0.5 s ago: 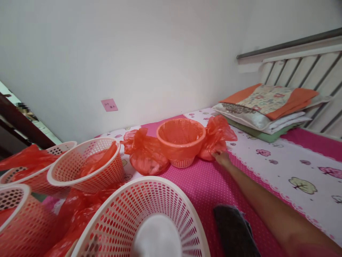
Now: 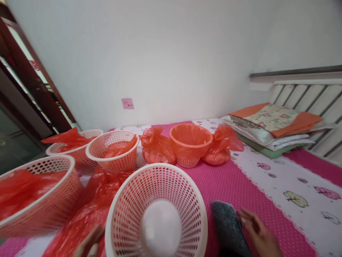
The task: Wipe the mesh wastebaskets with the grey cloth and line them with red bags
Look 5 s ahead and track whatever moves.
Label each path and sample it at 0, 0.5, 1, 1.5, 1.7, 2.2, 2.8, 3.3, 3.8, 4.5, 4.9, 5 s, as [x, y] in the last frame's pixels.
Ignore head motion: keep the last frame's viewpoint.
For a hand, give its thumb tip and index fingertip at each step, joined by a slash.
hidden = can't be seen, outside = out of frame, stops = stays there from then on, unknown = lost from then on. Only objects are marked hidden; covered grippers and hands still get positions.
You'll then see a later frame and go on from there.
grey cloth: [228, 225] [228, 225] [228, 225] [228, 225] [228, 225] [228, 225] [218, 217] [217, 218] [218, 218] [225, 224] [213, 226] [215, 223]
right hand: [242, 218]/[240, 211] outside/[240, 255] [243, 255]/[241, 250] [239, 248]/[238, 247] [243, 253]/[240, 250] [240, 251]/[237, 243] [221, 215]/[220, 205] [225, 213]/[225, 213] [208, 224]/[211, 228] [236, 229]/[246, 244] [220, 223]/[217, 217] [228, 219]/[228, 215]

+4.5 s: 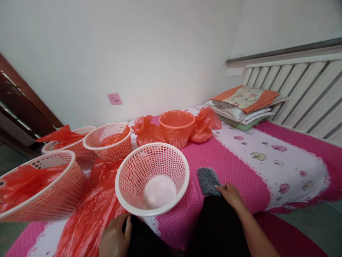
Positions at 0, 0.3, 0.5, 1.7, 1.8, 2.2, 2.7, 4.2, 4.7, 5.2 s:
pale pink mesh wastebasket: [153, 179] [153, 179] [153, 179] [153, 179] [153, 179] [157, 188] [154, 165] [157, 167] [160, 168] [163, 171]
grey cloth: [208, 181] [198, 183] [201, 183] [216, 180] [217, 180] [214, 183] [211, 182] [204, 174] [222, 179] [192, 176]
left hand: [128, 217]/[130, 215] [129, 217]/[130, 215] [129, 217]/[130, 215] [121, 216]/[132, 205] [132, 213]/[145, 206] [153, 218]/[160, 207] [154, 196]/[154, 189] [157, 194]/[159, 189] [160, 194]/[162, 192] [162, 199]/[164, 192]
right hand: [216, 183]/[222, 190] [203, 179]/[202, 177] [210, 177]/[210, 175] unknown

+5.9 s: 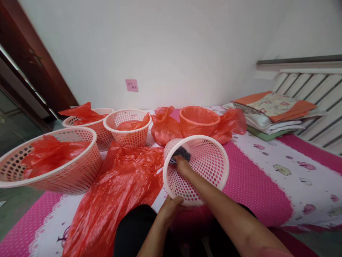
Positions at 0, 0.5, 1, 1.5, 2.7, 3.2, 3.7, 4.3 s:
grey cloth: [181, 155] [177, 158] [173, 170] [181, 192] [205, 193] [174, 201] [183, 208] [190, 157]
left hand: [184, 198]/[183, 190] [184, 197]/[184, 189] [174, 180]/[185, 183] [172, 180]/[182, 182] [183, 194]/[185, 192] unknown
right hand: [174, 163]/[172, 159] [171, 167]/[168, 167] [173, 175]/[167, 172] [192, 203]/[187, 206] [206, 186]/[199, 181] [176, 205]/[176, 181] [182, 204]/[181, 192] [196, 163]/[194, 154]

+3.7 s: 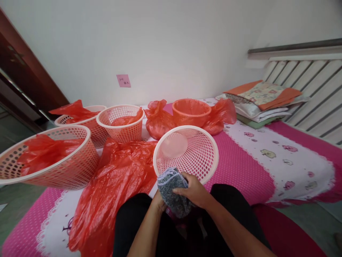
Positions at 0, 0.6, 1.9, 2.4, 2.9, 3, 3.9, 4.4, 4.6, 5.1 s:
pale pink mesh wastebasket: [185, 156] [188, 161] [191, 159] [192, 160] [191, 159] [191, 159] [191, 158] [191, 158] [190, 158] [192, 161]
grey cloth: [175, 191] [182, 147] [172, 155] [173, 156] [174, 161] [174, 162] [182, 175] [180, 176] [190, 166] [199, 157]
left hand: [178, 180]/[178, 173] [179, 185]/[179, 179] [182, 189]/[181, 179] [181, 190]/[180, 179] [181, 190]/[180, 180] [181, 190]/[180, 179] [183, 192]/[183, 179] [184, 189]/[185, 182] [182, 190]/[181, 180] [181, 186]/[179, 181]
right hand: [173, 188]/[173, 178] [187, 152]/[185, 144] [177, 158]/[175, 158] [178, 162]/[175, 159] [182, 169]/[173, 164] [182, 169]/[173, 165] [186, 178]/[182, 176] [184, 176]/[179, 171] [190, 166]/[184, 166] [202, 152]/[196, 153]

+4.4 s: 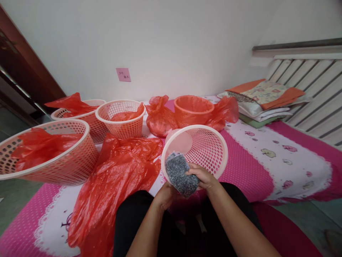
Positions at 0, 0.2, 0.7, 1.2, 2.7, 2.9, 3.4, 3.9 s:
grey cloth: [182, 174] [192, 164] [202, 155] [184, 174] [174, 152] [174, 152] [174, 156] [177, 161]
right hand: [187, 174]/[181, 169] [192, 164]/[186, 164] [205, 150]/[198, 151] [183, 177]/[181, 170] [174, 158]/[176, 155] [175, 158]/[176, 156] [181, 160]/[178, 160] [185, 166]/[180, 166]

